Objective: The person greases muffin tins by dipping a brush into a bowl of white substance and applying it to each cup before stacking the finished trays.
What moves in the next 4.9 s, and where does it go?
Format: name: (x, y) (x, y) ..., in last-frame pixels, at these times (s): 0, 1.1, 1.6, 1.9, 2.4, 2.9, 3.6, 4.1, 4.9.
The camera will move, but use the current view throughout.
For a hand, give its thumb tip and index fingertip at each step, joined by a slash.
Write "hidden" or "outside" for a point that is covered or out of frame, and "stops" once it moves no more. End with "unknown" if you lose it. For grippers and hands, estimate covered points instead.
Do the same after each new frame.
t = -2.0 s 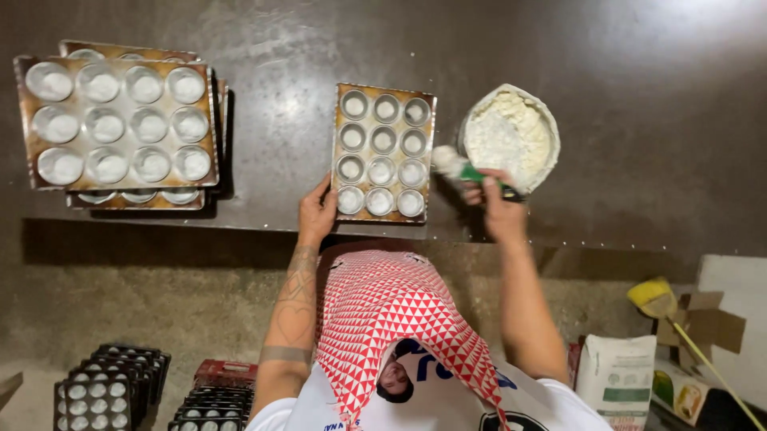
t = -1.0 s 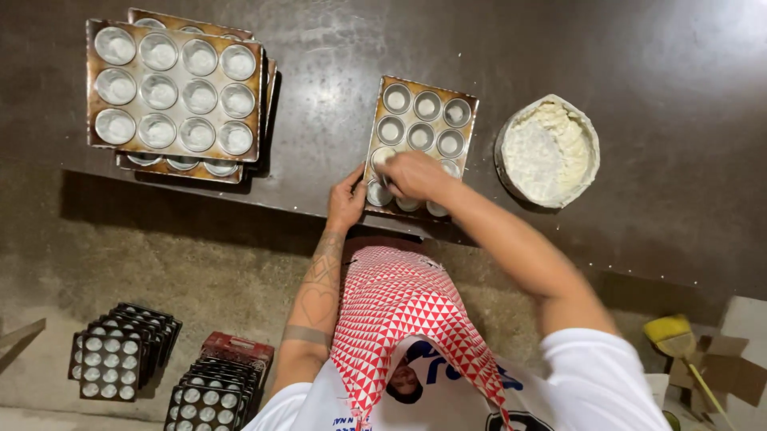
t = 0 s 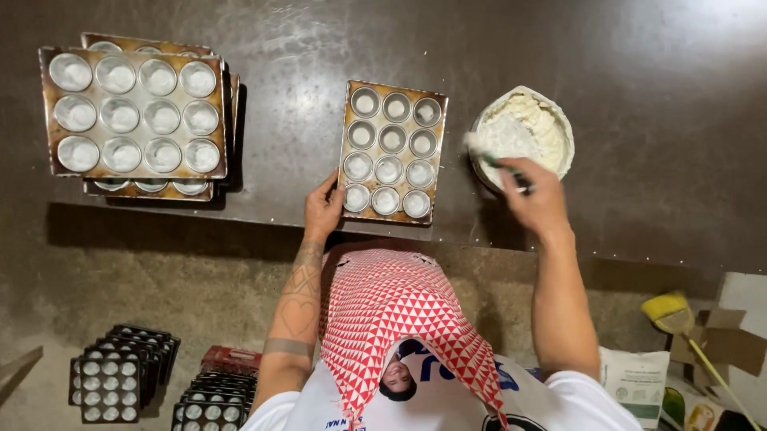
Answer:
green-handled brush: (494, 160) (541, 137) (397, 151) (411, 137) (520, 125) (379, 160) (525, 174) (539, 125) (443, 122)
twelve-cup muffin tin: (391, 153) (390, 157) (386, 156) (385, 155) (386, 156) (388, 159) (378, 174) (380, 174) (384, 169)
left hand: (343, 187)/(337, 169) (342, 189)/(335, 173) (338, 189)/(331, 173) (337, 190)/(331, 173) (337, 191)/(331, 176) (340, 192)/(334, 177) (333, 212)/(325, 195) (334, 181)/(328, 165) (339, 180)/(331, 164)
right hand: (501, 173)/(502, 161) (537, 134)/(541, 133) (418, 168)/(398, 158) (432, 126)/(420, 131) (518, 123)/(523, 121) (403, 180)/(380, 168) (536, 173)/(528, 168) (534, 121)/(535, 117) (460, 111)/(449, 117)

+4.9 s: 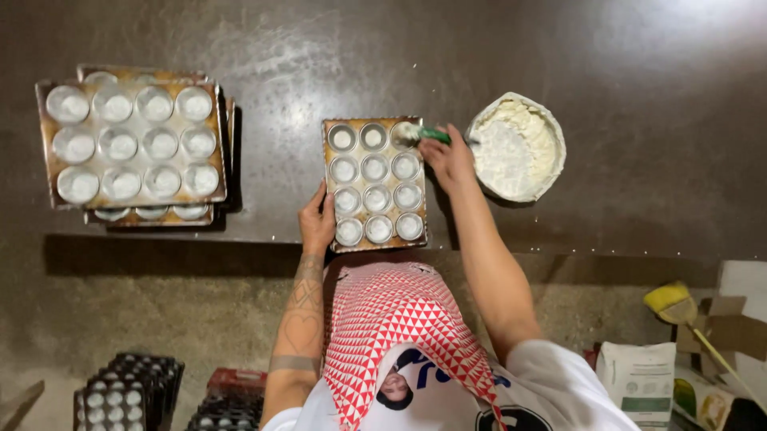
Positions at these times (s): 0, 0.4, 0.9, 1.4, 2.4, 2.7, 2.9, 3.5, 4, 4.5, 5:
green-handled brush: (431, 135) (555, 183) (411, 166) (408, 134) (371, 160) (353, 122) (408, 146) (425, 188) (433, 184) (463, 186) (427, 197)
twelve-cup muffin tin: (375, 183) (382, 185) (371, 186) (371, 186) (374, 189) (368, 187) (372, 189) (387, 174) (370, 172) (156, 158) (125, 131)
left hand: (332, 196)/(323, 181) (334, 196)/(327, 181) (328, 195)/(320, 181) (331, 198)/(323, 182) (332, 199)/(325, 183) (332, 198)/(325, 182) (334, 197)/(326, 182) (341, 224)/(334, 215) (331, 216)/(330, 208) (126, 236)/(137, 230) (73, 195)/(95, 189)
right hand: (447, 124)/(437, 130) (551, 175)/(553, 174) (439, 193)/(417, 173) (430, 124)/(413, 126) (408, 182)/(376, 170) (349, 113)/(348, 119) (430, 147)/(416, 144) (448, 189)/(432, 185) (462, 190)/(442, 179) (492, 196)/(473, 182) (456, 201)/(439, 192)

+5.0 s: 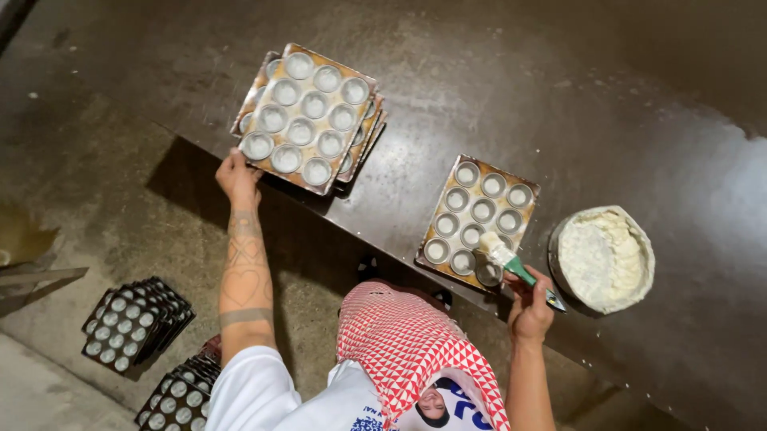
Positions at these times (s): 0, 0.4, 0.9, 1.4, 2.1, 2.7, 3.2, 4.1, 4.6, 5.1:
green-handled brush: (516, 268) (505, 295) (590, 249) (518, 288) (594, 295) (514, 278) (489, 270) (583, 270) (436, 262) (593, 275)
twelve-cup muffin tin: (307, 119) (309, 135) stops
left hand: (234, 148)/(248, 151) (400, 242)/(401, 238) (426, 234)/(421, 222) (428, 231)/(424, 218) (429, 236)/(424, 222) (426, 235)/(426, 219) (427, 239)/(426, 223) stops
right hand: (545, 282)/(528, 269) (517, 298)/(509, 293) (601, 244)/(593, 246) (531, 319)/(518, 298) (601, 301)/(597, 299) (522, 301)/(516, 286) (512, 265)/(492, 267) (596, 275)/(587, 271) (437, 274)/(435, 269) (601, 282)/(596, 280)

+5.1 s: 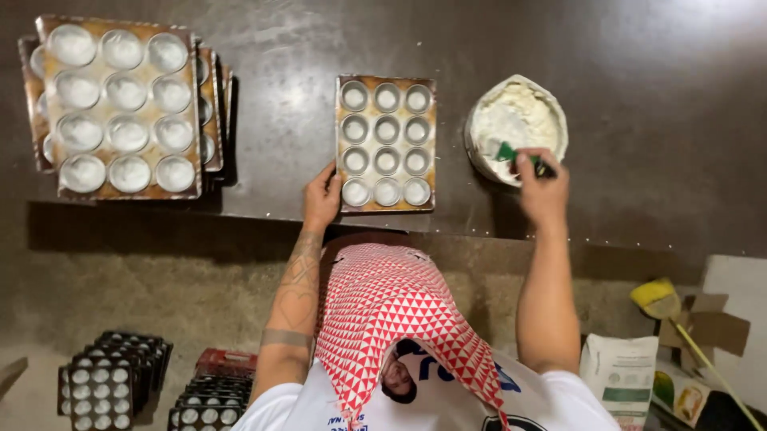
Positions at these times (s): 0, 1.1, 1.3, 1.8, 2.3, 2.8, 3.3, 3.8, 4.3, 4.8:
green-handled brush: (511, 154) (417, 167) (435, 162) (515, 116) (406, 180) (474, 154) (520, 137) (356, 167) (519, 139) (472, 145)
right hand: (518, 160)/(515, 158) (410, 167)/(414, 165) (456, 151)/(441, 154) (527, 114)/(517, 113) (431, 200)/(406, 189) (490, 157)/(480, 153) (518, 137)/(518, 132) (365, 187)/(359, 175) (522, 141)/(520, 137) (480, 165)/(478, 151)

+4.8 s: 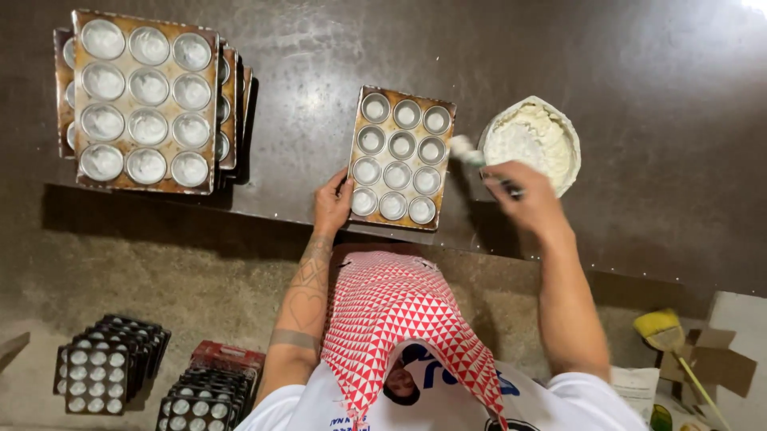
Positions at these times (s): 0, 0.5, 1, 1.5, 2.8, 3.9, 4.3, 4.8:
green-handled brush: (482, 164) (448, 151) (536, 132) (416, 162) (406, 162) (554, 136) (456, 136) (525, 142)
right hand: (489, 184)/(487, 170) (466, 137)/(450, 143) (533, 130)/(536, 127) (442, 183)/(418, 170) (428, 188)/(408, 171) (551, 126)/(556, 124) (464, 155)/(454, 141) (544, 144)/(532, 137)

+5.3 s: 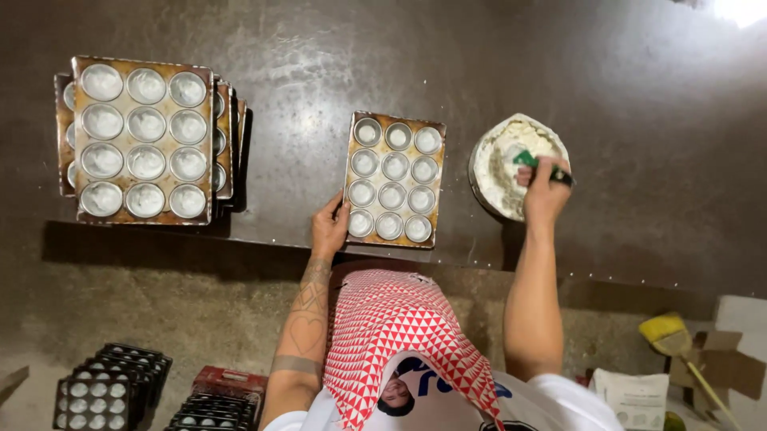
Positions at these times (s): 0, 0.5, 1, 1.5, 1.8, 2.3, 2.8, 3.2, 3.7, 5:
green-handled brush: (531, 162) (399, 138) (524, 173) (502, 168) (393, 151) (434, 153) (446, 202) (454, 200) (452, 197) (525, 202)
twelve-cup muffin tin: (394, 181) (396, 178) (397, 182) (397, 182) (398, 184) (399, 182) (415, 177) (419, 177) (408, 172) (383, 153)
left hand: (348, 203)/(341, 189) (351, 202)/(345, 189) (351, 206)/(344, 192) (351, 205)/(343, 191) (352, 207)/(346, 193) (352, 205)/(347, 192) (363, 221)/(359, 215) (366, 213)/(362, 212) (358, 219)/(355, 210) (343, 219)/(340, 201)
right hand: (542, 156)/(535, 159) (404, 147)/(400, 141) (537, 169)/(525, 164) (514, 170)/(511, 165) (416, 172)/(392, 158) (460, 161)/(446, 156) (467, 202)/(451, 199) (476, 201)/(459, 194) (476, 196)/(460, 189) (556, 221)/(535, 195)

